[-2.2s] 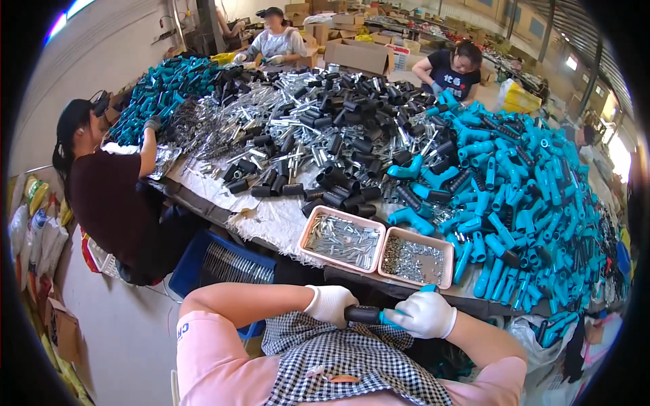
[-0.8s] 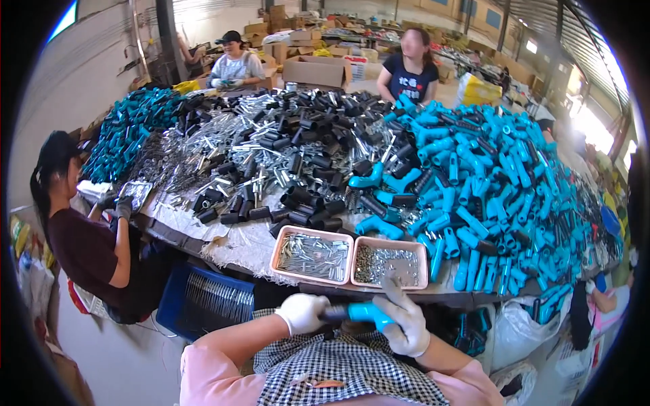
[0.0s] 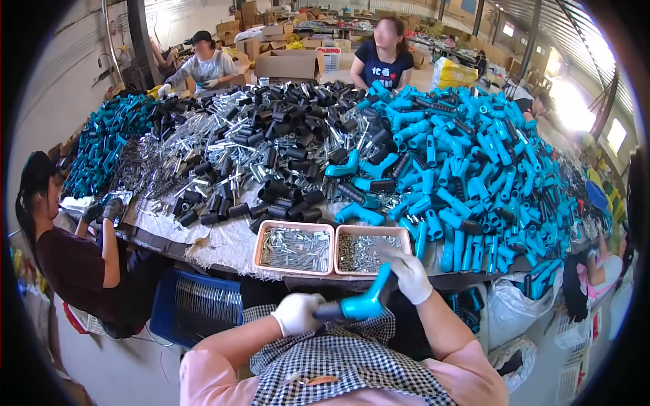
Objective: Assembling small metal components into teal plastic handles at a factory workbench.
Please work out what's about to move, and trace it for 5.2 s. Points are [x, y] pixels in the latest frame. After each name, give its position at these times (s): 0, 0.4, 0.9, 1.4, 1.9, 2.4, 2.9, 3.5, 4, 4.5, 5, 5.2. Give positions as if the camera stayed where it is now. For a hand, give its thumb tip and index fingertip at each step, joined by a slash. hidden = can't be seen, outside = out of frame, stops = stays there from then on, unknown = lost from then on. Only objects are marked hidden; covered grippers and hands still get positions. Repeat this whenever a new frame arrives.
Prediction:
teal handle with black grip and metal barrel: [357, 307] [341, 275] [339, 306] [298, 273] [288, 290] [300, 295] [329, 315] [325, 316] [325, 317] [324, 320] [334, 319] [332, 319]
small metal nozzle: hidden hidden hidden hidden hidden [371, 225] [369, 295] [361, 304] [356, 309] [359, 313] [372, 300] [373, 301]
left hand: [323, 319]/[318, 309] [316, 300]/[309, 293] [306, 312]/[306, 302] [267, 238]/[273, 228] [302, 277]/[307, 284] [318, 290]/[324, 288] [344, 319]/[340, 310] [336, 322]/[337, 315] [335, 325]/[337, 320] [334, 329]/[336, 325] [348, 324]/[343, 311] [346, 324]/[343, 314]
right hand: [386, 274]/[373, 261] [379, 283]/[363, 264] [352, 324]/[344, 304] [317, 329]/[317, 276] [382, 200]/[383, 200] [368, 235]/[362, 227] [363, 301]/[363, 297] [365, 312]/[357, 301] [366, 316]/[356, 310] [367, 319]/[359, 315] [366, 310]/[368, 292] [370, 313]/[368, 301]

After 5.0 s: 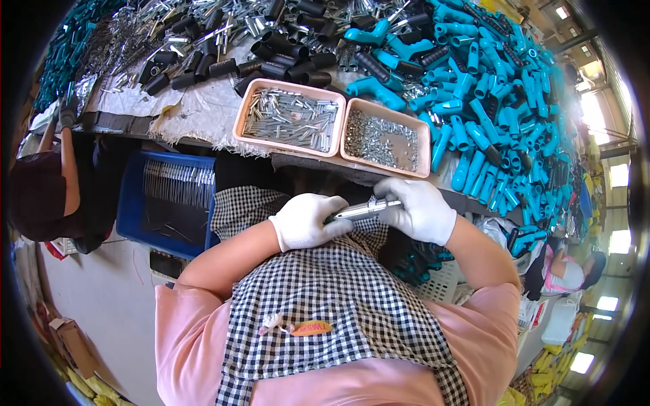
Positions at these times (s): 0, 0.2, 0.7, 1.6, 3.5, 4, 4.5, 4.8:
small metal nozzle: [384, 205] [384, 206] [379, 212] [387, 219] hidden hidden hidden hidden
right hand: [377, 216]/[380, 192] [378, 220]/[377, 203] [381, 223]/[389, 214] [385, 229]/[384, 217] [315, 192]/[319, 189] [300, 184]/[300, 182] [295, 191]/[295, 190] [297, 193]/[295, 194]

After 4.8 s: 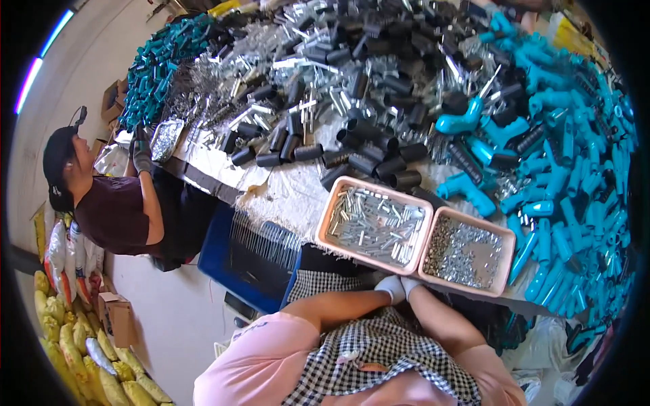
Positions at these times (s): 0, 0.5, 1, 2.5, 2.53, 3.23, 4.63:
left hand: [406, 288]/[405, 286] [407, 287]/[403, 283] [386, 261]/[398, 267] [379, 290]/[382, 290] [379, 289]/[381, 288] [413, 289]/[411, 286] [343, 108]/[330, 105]
right hand: [377, 274]/[376, 273] [375, 281]/[372, 283] [423, 330]/[411, 309] [417, 364]/[419, 361] [420, 360]/[421, 358] [468, 298]/[469, 298] [503, 109]/[506, 111]

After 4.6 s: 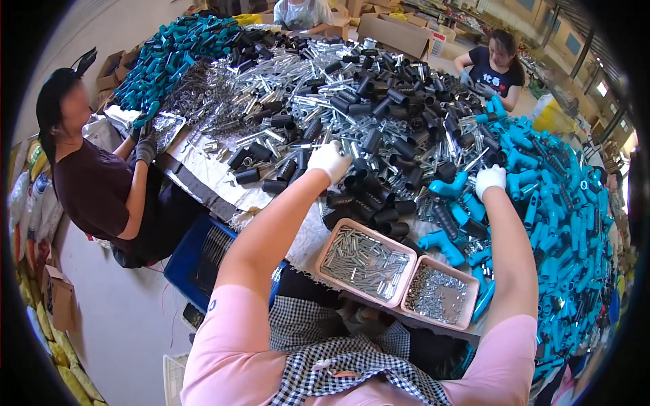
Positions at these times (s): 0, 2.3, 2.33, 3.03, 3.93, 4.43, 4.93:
slotted metal barrel: hidden [451, 322] [449, 324] [429, 340] [419, 343] [448, 312] [435, 307]
left hand: [353, 157]/[339, 151] [422, 283]/[424, 269] [424, 284]/[426, 271] [423, 320]/[434, 310] [408, 344]/[410, 326] [483, 199]/[476, 183] [496, 170]/[490, 149]
right hand: [483, 182]/[484, 184] [454, 340]/[444, 325] [450, 342]/[443, 324] [429, 351]/[431, 337] [413, 351]/[419, 340] [442, 314]/[446, 303] [436, 316]/[441, 306]

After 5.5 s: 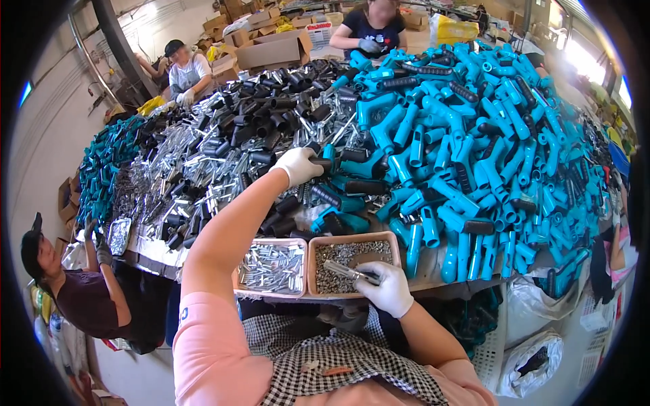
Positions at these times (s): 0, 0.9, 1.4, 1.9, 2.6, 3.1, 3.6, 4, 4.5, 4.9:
slotted metal barrel: [351, 273] [348, 280] [348, 278] [362, 258] [350, 282] [336, 240] [328, 246] [323, 259] [319, 259] [315, 267]
left hand: [321, 172]/[313, 163] [380, 129]/[388, 114] [358, 157]/[358, 150] [297, 181]/[303, 163] [316, 223]/[311, 206] [319, 284]/[317, 262] [302, 272]/[296, 257] [295, 275]/[305, 287] [324, 304]/[306, 274] [298, 272]/[304, 274]
right hand: [356, 283]/[359, 270] [356, 291]/[358, 279] [356, 287]/[356, 273] [366, 268]/[367, 258] [357, 294]/[356, 283] [325, 260]/[331, 249] [321, 272]/[323, 254] [331, 266]/[328, 253] [326, 270]/[324, 261] [323, 276]/[323, 266]

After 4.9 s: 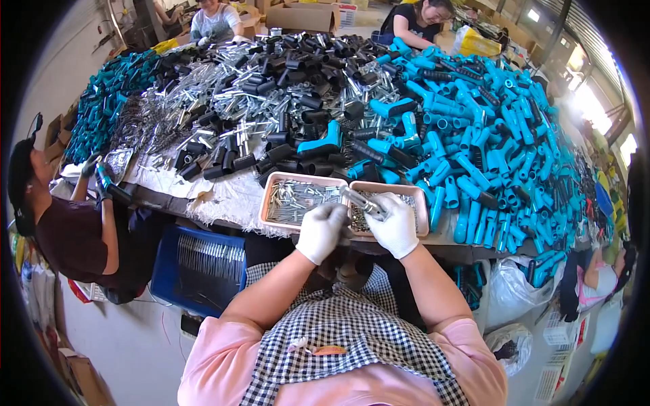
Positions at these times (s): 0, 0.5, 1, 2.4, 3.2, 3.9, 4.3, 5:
slotted metal barrel: [363, 203] [382, 158] [355, 245] [332, 272] [329, 275] [342, 271] [354, 273] [351, 272]
thin metal firing pin: hidden hidden hidden hidden [247, 257] [314, 260] [297, 251] [320, 259]
left hand: [343, 208]/[345, 212] [325, 218]/[325, 209] [309, 252]/[309, 237] [237, 266]/[230, 264] [238, 251]/[236, 236] [306, 251]/[309, 250] [268, 231]/[271, 235] [314, 254]/[324, 255]
right hand: [369, 213]/[370, 202] [384, 175]/[389, 168] [364, 254]/[360, 241] [338, 285]/[337, 272] [334, 288]/[333, 282] [353, 281]/[343, 282] [361, 285]/[365, 269] [360, 285]/[368, 275]

